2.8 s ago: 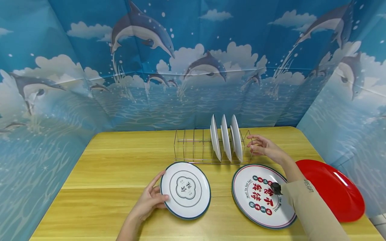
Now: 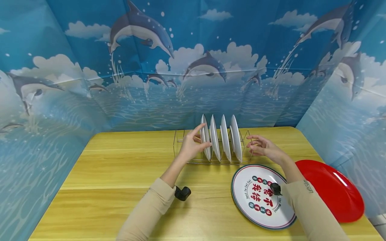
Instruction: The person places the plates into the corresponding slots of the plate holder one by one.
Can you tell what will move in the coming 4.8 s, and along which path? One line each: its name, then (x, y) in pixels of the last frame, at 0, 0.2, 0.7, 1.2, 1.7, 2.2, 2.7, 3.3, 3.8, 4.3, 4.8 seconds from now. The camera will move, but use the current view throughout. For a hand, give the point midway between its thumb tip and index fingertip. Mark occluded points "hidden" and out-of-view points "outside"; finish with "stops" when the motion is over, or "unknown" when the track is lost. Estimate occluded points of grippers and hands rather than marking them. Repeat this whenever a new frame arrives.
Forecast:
large white plate with red Chinese characters: (264, 196) (264, 196) (264, 196) (264, 196) (264, 196) (264, 196) (265, 196) (265, 198) (270, 197) (265, 180) (239, 150)
left hand: (214, 133) (214, 133) (213, 134) (214, 153) (231, 172) (242, 182) (244, 182) (245, 186) (249, 185) (246, 170) (221, 142)
right hand: (254, 143) (254, 142) (253, 142) (268, 142) (302, 167) (312, 196) (300, 199) (295, 201) (300, 198) (295, 178) (280, 145)

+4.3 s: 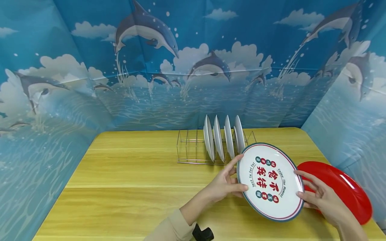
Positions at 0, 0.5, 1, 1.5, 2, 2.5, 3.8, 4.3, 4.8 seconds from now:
large white plate with red Chinese characters: (270, 181) (244, 150) (199, 119) (171, 117) (181, 128) (191, 130) (200, 133) stops
left hand: (251, 170) (226, 143) (179, 118) (156, 118) (174, 127) (190, 128) (207, 134) stops
right hand: (301, 179) (285, 146) (263, 141) (259, 142) stops

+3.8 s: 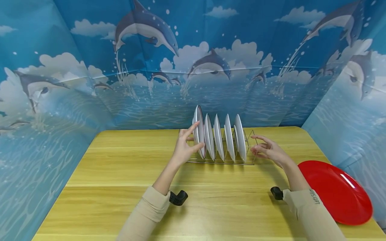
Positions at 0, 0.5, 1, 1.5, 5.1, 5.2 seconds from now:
red plate: (335, 191) (335, 191) (335, 191) (335, 191) (316, 181) (316, 179)
left hand: (207, 133) (208, 135) (208, 135) (203, 141) (296, 175) (296, 173)
right hand: (259, 141) (258, 141) (258, 141) (273, 140) (347, 190) (347, 190)

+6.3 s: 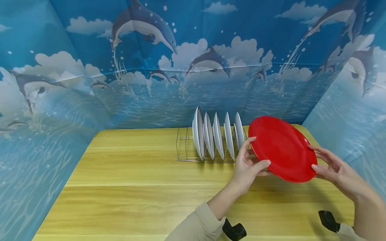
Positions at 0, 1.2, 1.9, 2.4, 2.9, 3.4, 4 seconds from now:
red plate: (282, 149) (201, 110) (161, 104) (168, 116) (179, 124) (188, 130) (189, 134)
left hand: (269, 148) (186, 114) (149, 111) (163, 121) (181, 127) (193, 132) (196, 136)
right hand: (316, 156) (262, 138) (259, 139) stops

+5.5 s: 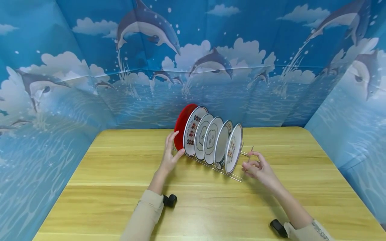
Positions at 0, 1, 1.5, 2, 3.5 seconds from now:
small white plate with blue rim and flower-shaped emblem: (203, 137) (198, 135) (198, 135) (196, 135) (208, 119)
large white plate with red Chinese characters: (194, 131) (191, 129) (191, 129) (190, 128) (208, 111)
red plate: (183, 126) (179, 125) (179, 125) (179, 124) (207, 102)
left hand: (187, 141) (214, 159) (242, 169) (240, 167) (207, 169)
right hand: (250, 160) (251, 148) (249, 149) (248, 151) (226, 169)

